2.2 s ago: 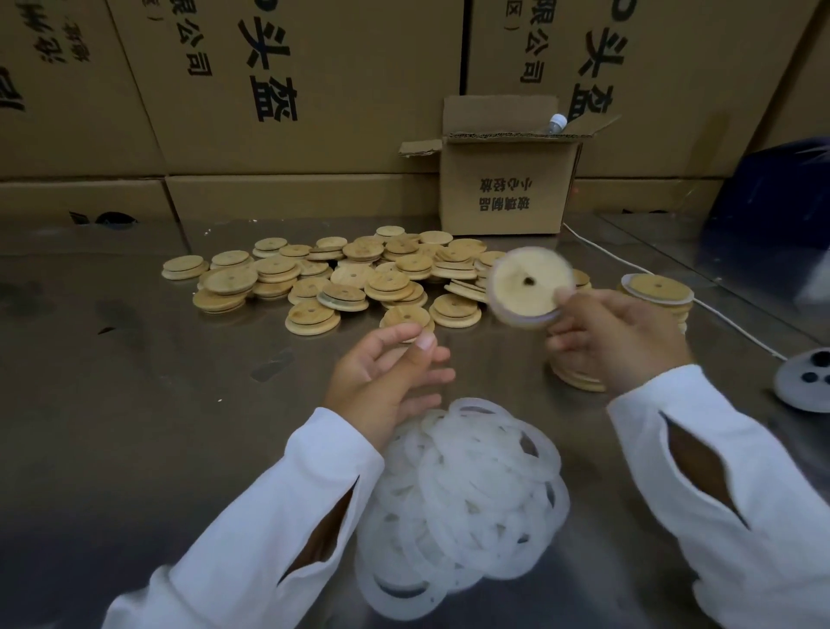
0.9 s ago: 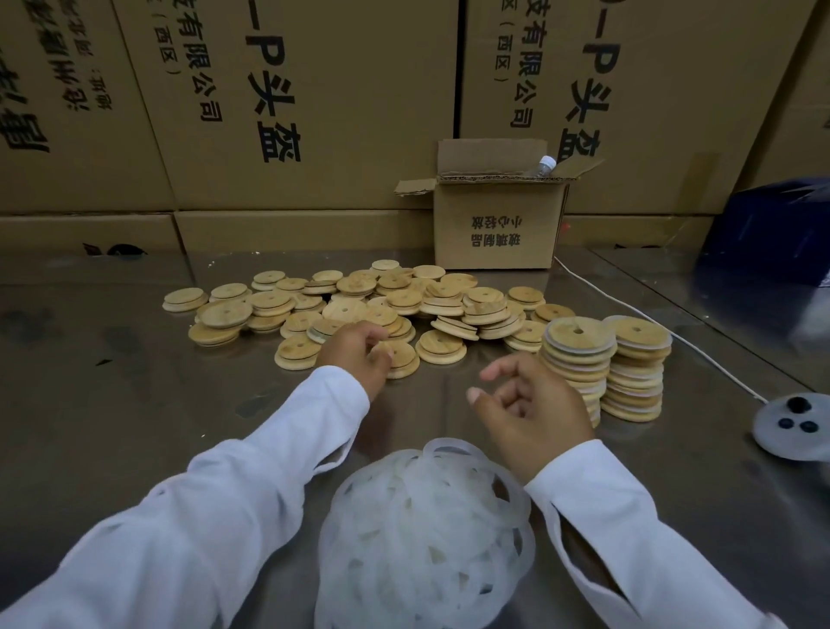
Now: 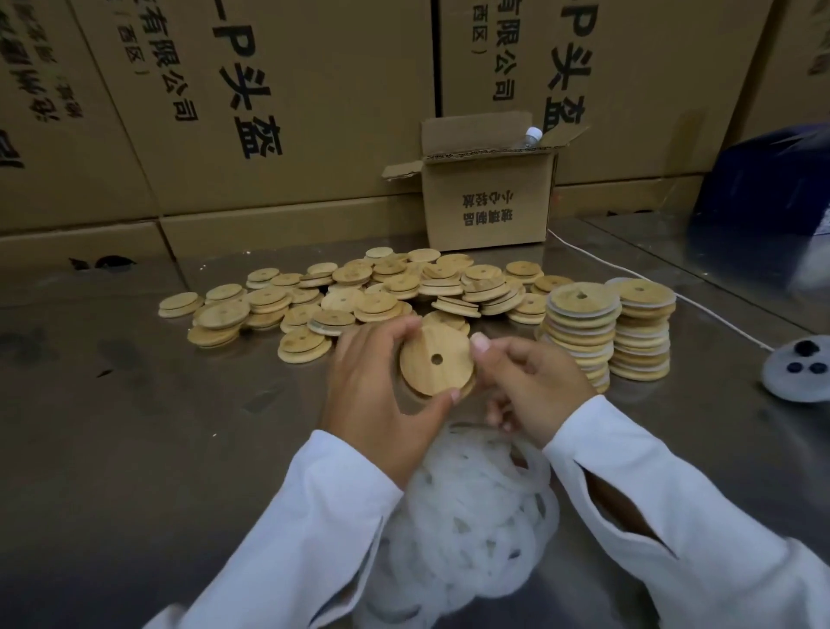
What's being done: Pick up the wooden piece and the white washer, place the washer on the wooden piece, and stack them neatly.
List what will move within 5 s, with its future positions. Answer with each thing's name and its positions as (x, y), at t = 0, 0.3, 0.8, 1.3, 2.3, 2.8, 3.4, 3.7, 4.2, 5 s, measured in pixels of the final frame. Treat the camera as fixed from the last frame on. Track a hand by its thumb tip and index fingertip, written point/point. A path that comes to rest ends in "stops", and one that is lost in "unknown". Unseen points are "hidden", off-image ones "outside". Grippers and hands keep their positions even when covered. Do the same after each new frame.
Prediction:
round wooden lid: (436, 359) (433, 375) (402, 371) (415, 373) (404, 375) (420, 390) (453, 400) (448, 394) (449, 390) (432, 370)
white ring washer: hidden hidden hidden hidden (489, 429) (460, 386) (454, 388) (452, 386) (452, 382) (439, 363)
left hand: (456, 387)/(426, 319) (420, 329)/(403, 324) (407, 352)/(409, 351) (424, 366)/(422, 350) (413, 361)/(415, 347) (426, 367)/(435, 365) (452, 384)/(465, 362) (450, 391)/(464, 361) (443, 384)/(459, 362) (430, 370)/(441, 343)
right hand: (465, 339)/(462, 360) (457, 350)/(456, 365) (490, 349)/(472, 358) (490, 446)/(478, 422) (480, 398)/(472, 399) (469, 354)/(461, 352) (467, 343)/(460, 334) (465, 341)/(472, 352) (473, 339)/(476, 349) (467, 346)/(471, 350)

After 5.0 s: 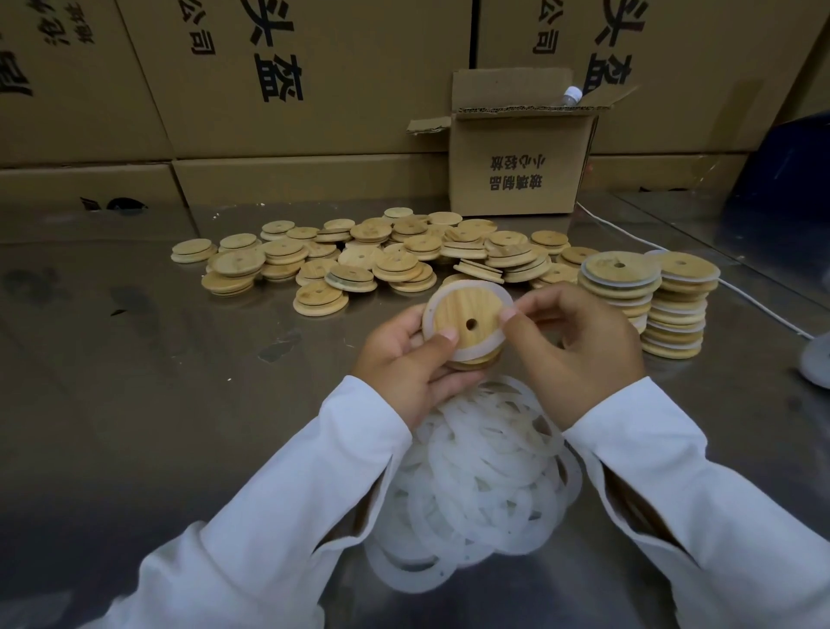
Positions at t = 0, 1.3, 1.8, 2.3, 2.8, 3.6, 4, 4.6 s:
round wooden lid: (467, 324) (455, 346) (463, 346) (455, 353) (457, 348) (451, 342) (445, 336) (447, 346)
white ring washer: (468, 320) (456, 344) (463, 346) (456, 353) (458, 348) (452, 342) (447, 336) (447, 346)
left hand: (458, 328)/(472, 301) (456, 317)/(461, 314) (465, 342)/(460, 325) (460, 328)/(462, 330) (458, 326)/(461, 324) (447, 317)/(454, 308) (436, 313)/(446, 309) (452, 322)/(454, 317)
right hand: (501, 304)/(505, 309) (481, 314)/(492, 318) (488, 312)/(499, 325) (480, 320)/(485, 331) (486, 314)/(492, 323) (488, 317)/(489, 331) (484, 319)/(487, 332) (479, 323)/(486, 338)

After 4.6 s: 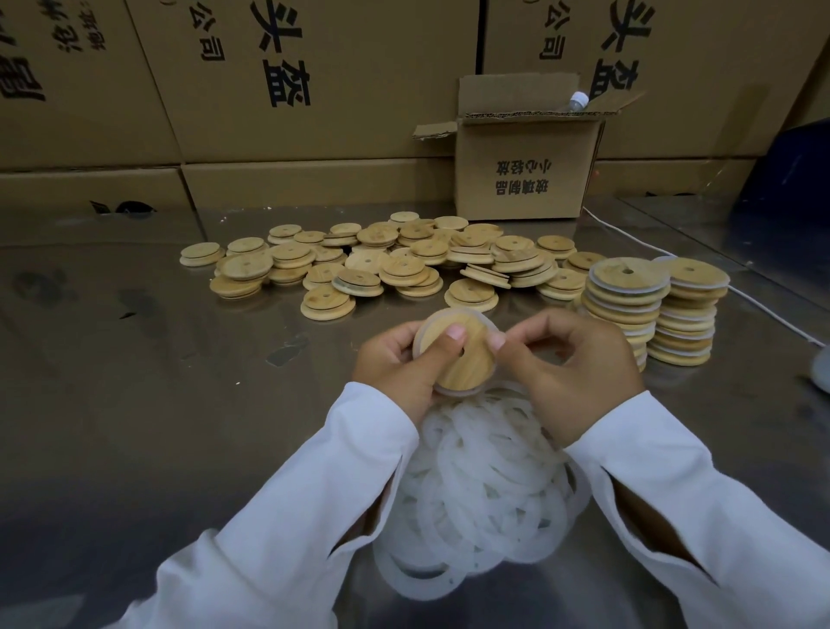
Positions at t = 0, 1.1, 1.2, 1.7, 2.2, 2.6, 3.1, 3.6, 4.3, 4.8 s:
round wooden lid: (455, 351) (448, 341) (446, 340) (447, 337) (462, 338) (532, 347) (516, 353) (515, 342) stops
white ring washer: (455, 351) (448, 341) (446, 340) (447, 338) (462, 338) (532, 350) (516, 355) (515, 343) stops
round wooden lid: (358, 281) (358, 281) (358, 281) (358, 281) (358, 281) (358, 281) (358, 281) (361, 281) (417, 268) (470, 324)
left hand: (460, 328)/(462, 323) (450, 315)/(449, 313) (447, 316)/(446, 312) (446, 319)/(452, 311) (452, 321)/(454, 310) (451, 315)/(451, 302) (432, 322)/(437, 313) (361, 279)/(327, 252) (438, 293)/(409, 222) (504, 338)/(456, 289)
right hand: (487, 329)/(495, 345) (483, 340)/(480, 355) (479, 342)/(480, 357) (480, 334)/(487, 345) (492, 331)/(492, 337) (555, 325)/(574, 329) (525, 351)/(537, 354) (504, 356)/(507, 353) (500, 319)/(512, 327) (490, 327)/(475, 314)

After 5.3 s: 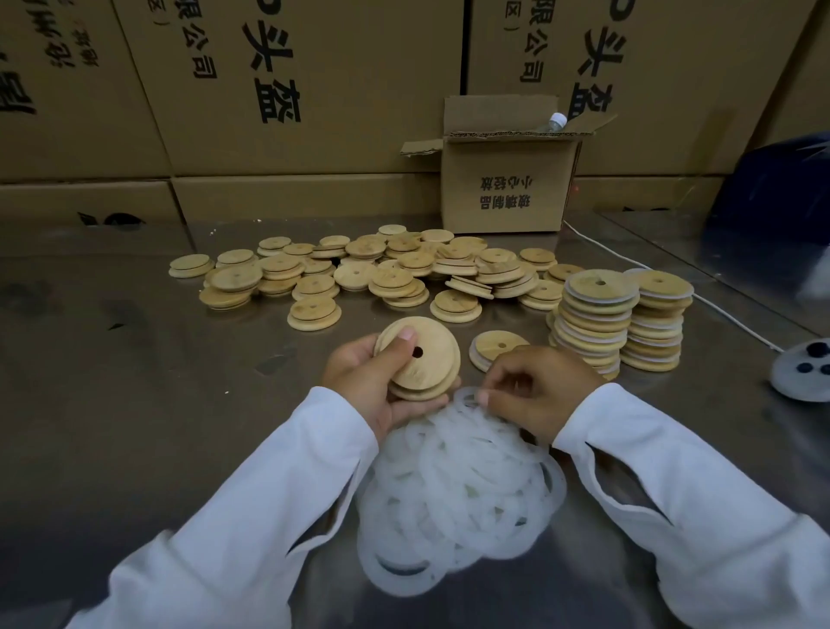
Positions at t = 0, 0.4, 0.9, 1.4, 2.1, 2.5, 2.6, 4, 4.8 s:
round wooden lid: (418, 357) (405, 351) (438, 371) (453, 379) (448, 380) (449, 378) (447, 379) (437, 347) (437, 341)
white ring washer: hidden (504, 411) (435, 384) (455, 365) (450, 367) (453, 365) (451, 368) (439, 347) (440, 341)
left hand: (415, 330)/(430, 339) (400, 322)/(421, 329) (411, 315)/(448, 349) (454, 363)/(469, 356) (437, 355)/(460, 350) (439, 349)/(460, 349) (433, 349)/(456, 347) (453, 351)/(440, 317) (430, 340)/(430, 321)
right hand: (472, 395)/(480, 401) (490, 383)/(496, 383) (451, 347)/(450, 354) (473, 329)/(470, 335) (475, 332)/(473, 349) (475, 329)/(473, 348) (472, 333)/(469, 350) (469, 333)/(472, 336) (475, 327)/(471, 333)

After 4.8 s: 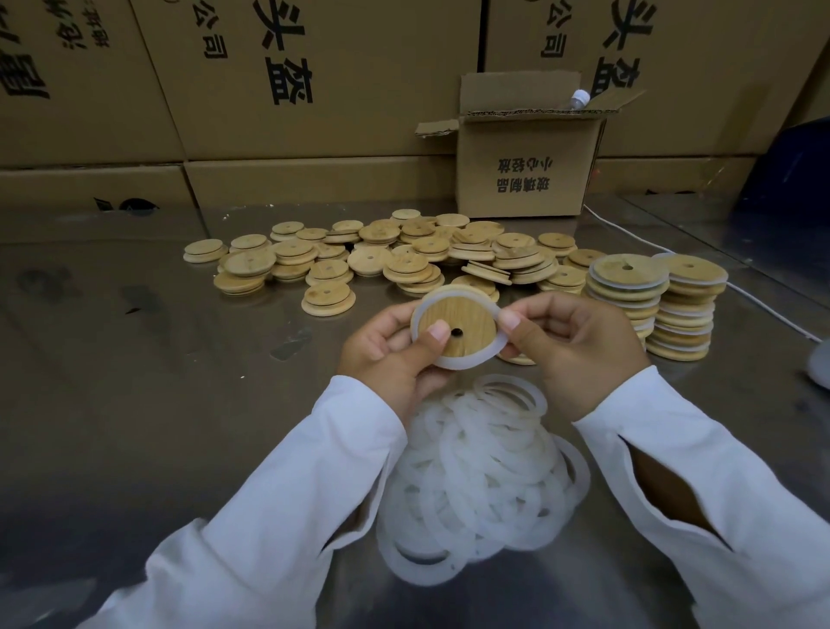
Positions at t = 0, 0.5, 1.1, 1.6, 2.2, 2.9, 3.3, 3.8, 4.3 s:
round wooden lid: (458, 327) (457, 318) (448, 341) (447, 324) (450, 324) (464, 318) (465, 320) (466, 337) (463, 338)
white ring washer: (459, 327) (458, 316) (448, 341) (451, 325) (452, 324) (469, 320) (467, 320) (466, 337) (465, 338)
left hand: (448, 326)/(449, 306) (449, 320)/(442, 301) (446, 310)/(453, 310) (431, 299)/(447, 300) (439, 295)/(446, 300) (451, 314)/(449, 301) (453, 318)/(454, 310) (472, 335)/(472, 318) (460, 339)/(466, 316)
right hand: (496, 313)/(492, 319) (491, 309)/(500, 311) (483, 325)/(482, 334) (486, 314)/(484, 327) (485, 312)/(489, 318) (507, 314)/(511, 329) (504, 305)/(507, 317) (493, 317)/(509, 315) (500, 322)/(503, 338)

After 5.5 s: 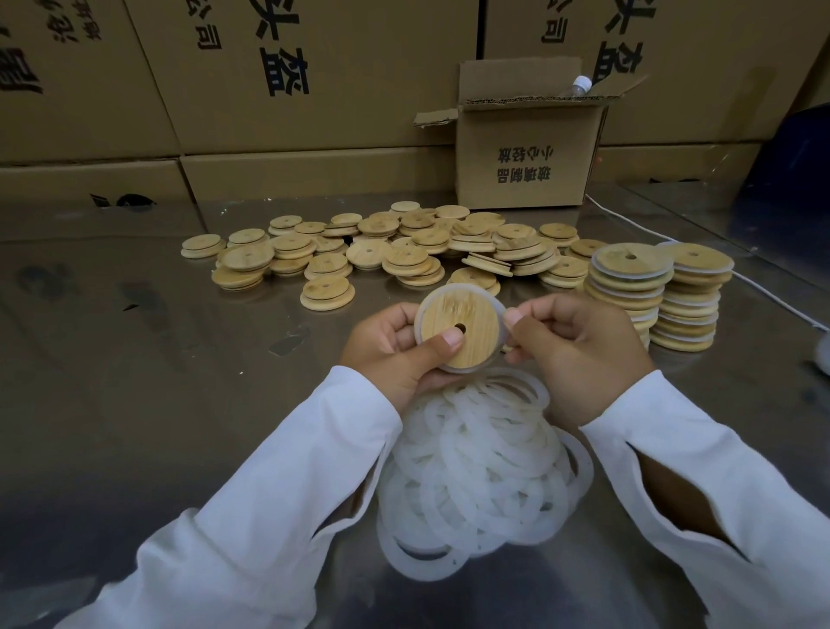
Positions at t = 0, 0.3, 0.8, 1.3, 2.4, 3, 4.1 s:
round wooden lid: (459, 328) (458, 326) (462, 327) (464, 330) (464, 327) (533, 311) (509, 311)
white ring washer: (460, 328) (461, 326) (464, 327) (467, 331) (464, 328) (533, 314) (509, 314)
left hand: (459, 332)/(455, 318) (458, 330)/(452, 313) (460, 332)/(456, 316) (462, 334)/(460, 315) (472, 333)/(460, 303) (424, 292)/(428, 292) (339, 276)/(324, 268)
right hand: (500, 307)/(499, 320) (501, 310)/(498, 323) (503, 308)/(502, 321) (505, 308)/(504, 322) (482, 316)/(480, 320) (527, 317)/(519, 317) (493, 340)/(496, 332)

